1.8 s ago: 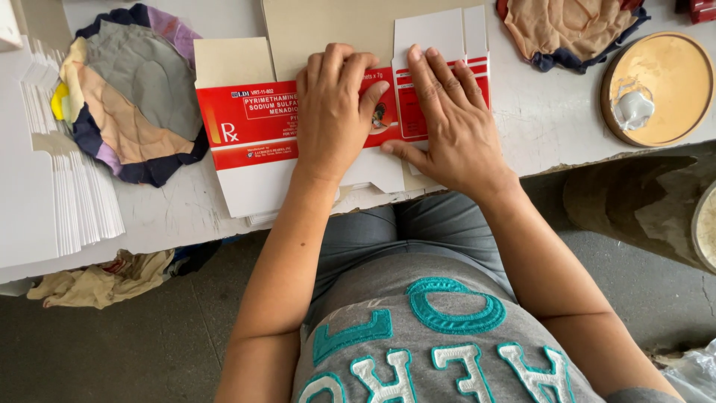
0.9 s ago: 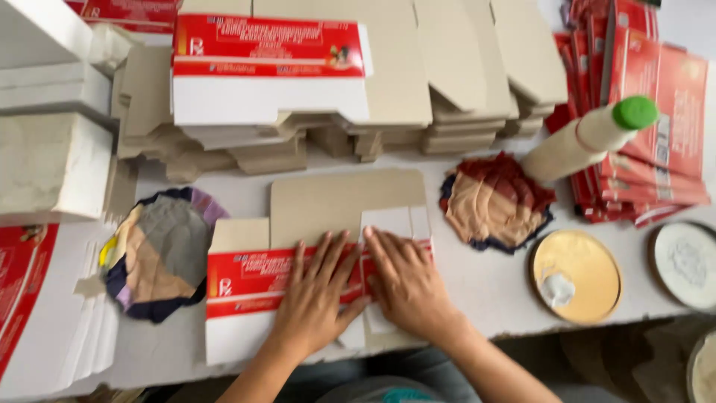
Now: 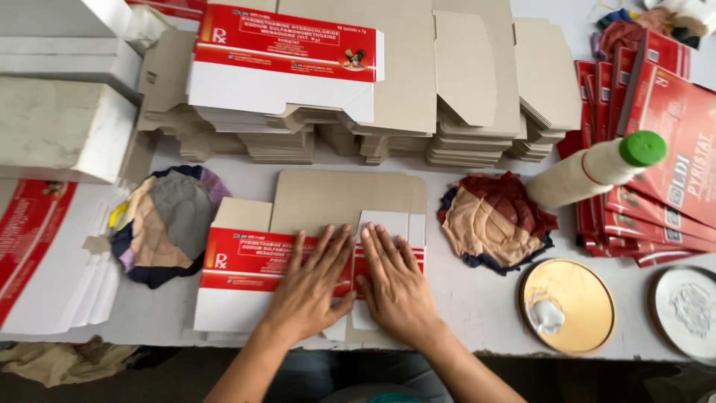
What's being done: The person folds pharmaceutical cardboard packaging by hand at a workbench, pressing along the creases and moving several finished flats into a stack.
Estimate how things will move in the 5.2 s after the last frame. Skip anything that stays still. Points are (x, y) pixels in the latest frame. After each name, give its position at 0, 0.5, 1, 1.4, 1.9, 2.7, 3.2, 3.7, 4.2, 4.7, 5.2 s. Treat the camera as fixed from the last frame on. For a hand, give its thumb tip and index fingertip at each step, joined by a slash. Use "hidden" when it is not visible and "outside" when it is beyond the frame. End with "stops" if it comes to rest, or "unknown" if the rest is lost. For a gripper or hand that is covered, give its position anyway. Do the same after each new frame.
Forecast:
stack of folded red and white cartons: (315, 257) (331, 253) (340, 252) (334, 253) (343, 257) (346, 263) (380, 315) (396, 319) (380, 272) (353, 268) (350, 268)
left hand: (356, 292)/(348, 238) (338, 299)/(337, 274) (305, 270)/(291, 228) (304, 268)/(292, 227) (267, 273)/(238, 230) (254, 274)/(246, 239) (267, 331)/(245, 288) (291, 327)/(268, 294) (289, 294)/(278, 281) (296, 282)/(243, 261) (306, 258)/(286, 225)
right hand: (361, 274)/(369, 230) (381, 265)/(390, 219) (390, 261)/(400, 214) (390, 265)/(400, 220) (404, 270)/(470, 222) (434, 301)/(499, 240) (452, 296)/(517, 239) (455, 310)/(524, 246) (443, 293)/(484, 261) (415, 268)/(486, 222) (411, 269)/(427, 233)

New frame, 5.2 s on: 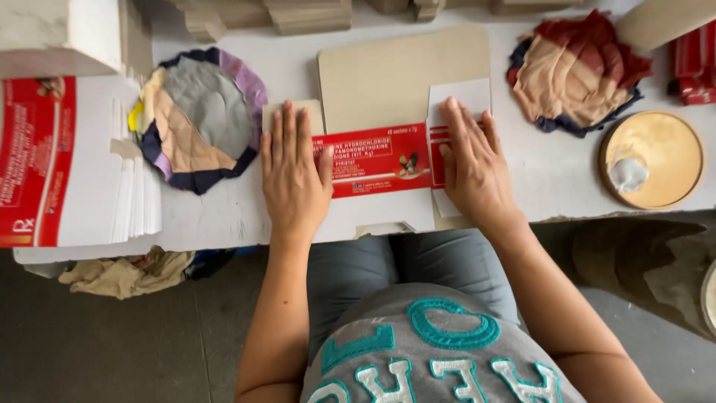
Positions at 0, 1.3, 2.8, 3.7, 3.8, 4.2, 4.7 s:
left hand: (329, 147)/(300, 110) (349, 161)/(316, 136) (339, 161)/(317, 122) (442, 185)/(427, 139) (441, 199)/(426, 151) (349, 157)/(336, 131) (342, 156)/(322, 114)
right hand: (447, 147)/(472, 94) (408, 204)/(435, 110) (439, 168)/(454, 111) (443, 162)/(443, 114) (445, 161)/(445, 111) (453, 162)/(450, 110) (451, 160)/(451, 103)

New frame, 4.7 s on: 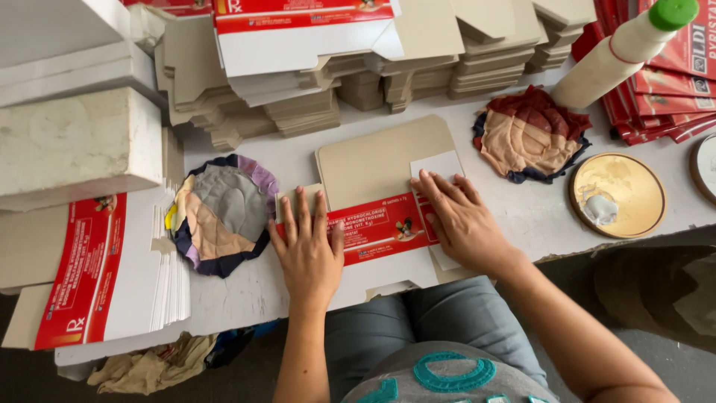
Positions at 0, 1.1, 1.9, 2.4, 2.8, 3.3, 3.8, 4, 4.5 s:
red and white flat carton: (364, 17) (384, 218) (375, 215) stops
left hand: (341, 225)/(320, 192) (323, 228)/(291, 196) (333, 227)/(303, 195) (337, 229)/(308, 195) (391, 201)/(386, 184) (389, 198)/(377, 184) (395, 197)/(381, 185) (394, 199)/(381, 188) (389, 201)/(379, 188)
right hand: (433, 216)/(423, 172) (429, 278)/(404, 256) (408, 269)/(413, 191) (407, 268)/(413, 190) (438, 253)/(451, 192) (573, 234)/(590, 211) (540, 228)/(561, 215) (442, 233)/(436, 207) (417, 209)/(397, 190)

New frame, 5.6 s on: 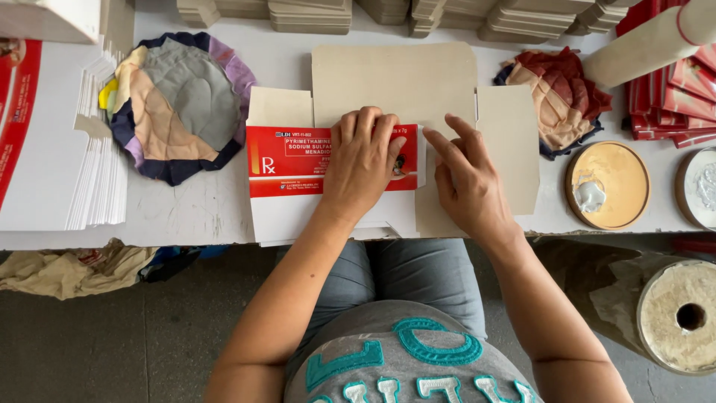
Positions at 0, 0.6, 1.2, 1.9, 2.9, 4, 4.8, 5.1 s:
red and white flat carton: (386, 151) (378, 148) (369, 154) (360, 145) (360, 151) (369, 152) (303, 213) (282, 220)
red and white flat carton: hidden hidden hidden hidden hidden outside (432, 112) (403, 133)
left hand: (402, 139)/(392, 123) (395, 136)/(389, 124) (394, 137)/(388, 124) (393, 136)/(388, 121) (398, 139)/(386, 124) (430, 184)/(418, 116) (415, 170)/(417, 139) (366, 125)/(369, 97)
right hand: (446, 161)/(428, 131) (531, 174)/(558, 145) (491, 174)/(524, 145) (436, 160)/(432, 116) (387, 213)/(436, 117) (439, 139)/(463, 61) (441, 196)/(439, 136) (424, 180)/(450, 120)

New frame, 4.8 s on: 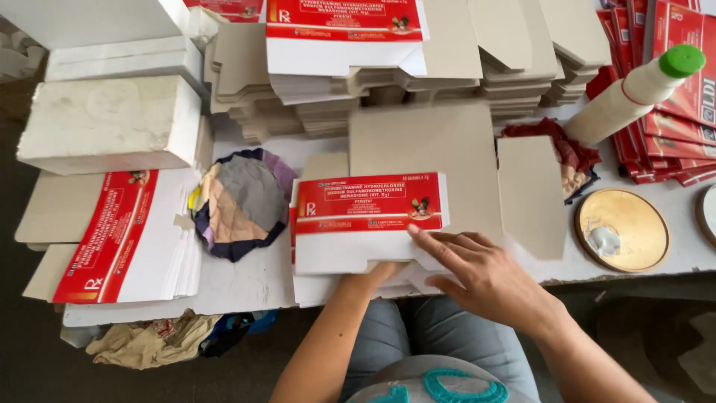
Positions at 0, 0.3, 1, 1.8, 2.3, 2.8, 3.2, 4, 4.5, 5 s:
red and white flat carton: (336, 289) (318, 294) (304, 272) (289, 246) stops
red and white flat carton: (420, 196) (407, 214) (397, 229) (400, 225) (401, 225) (399, 224) (399, 225) (387, 228) stops
left hand: (426, 243)/(424, 217) (377, 211)/(378, 190) (349, 236)/(322, 206) (410, 212)/(403, 195) (411, 215)/(406, 200) (411, 215)/(403, 201) (411, 214)/(403, 204) (407, 216)/(401, 205) (412, 218)/(399, 204) (414, 216)/(399, 201)
right hand: (439, 260)/(420, 213) (430, 249)/(438, 199) (425, 259)/(429, 213) (421, 263)/(436, 208) (426, 239)/(423, 207) (429, 269)/(428, 237) (433, 281)/(432, 250) (442, 246)/(470, 192) (425, 246)/(440, 197) (408, 274)/(442, 193)

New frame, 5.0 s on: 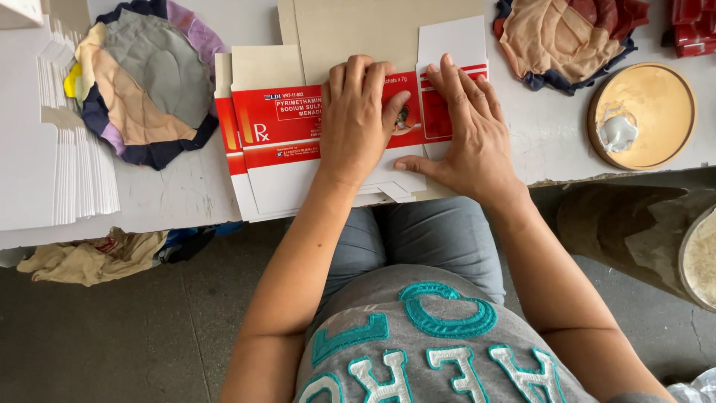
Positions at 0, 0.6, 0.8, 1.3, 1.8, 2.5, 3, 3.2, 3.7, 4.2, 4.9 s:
red and white flat carton: (364, 106) (365, 107) (363, 108) (367, 106) (370, 125) hidden hidden hidden hidden hidden hidden
red and white flat carton: hidden hidden hidden hidden hidden (391, 99) (382, 108) (384, 106) (384, 106) (385, 105) (389, 114)
left hand: (408, 93)/(388, 70) (410, 99)/(390, 74) (409, 99)/(390, 72) (429, 140)/(417, 88) (432, 154)/(421, 81) (250, 92)/(249, 53) (214, 102)/(202, 63) (297, 108)/(271, 66) (306, 114)/(274, 66) (311, 119)/(276, 68) (394, 247)/(381, 243)
right hand: (393, 173)/(455, 57) (393, 184)/(452, 62) (397, 168)/(448, 67) (445, 121)/(461, 53) unknown

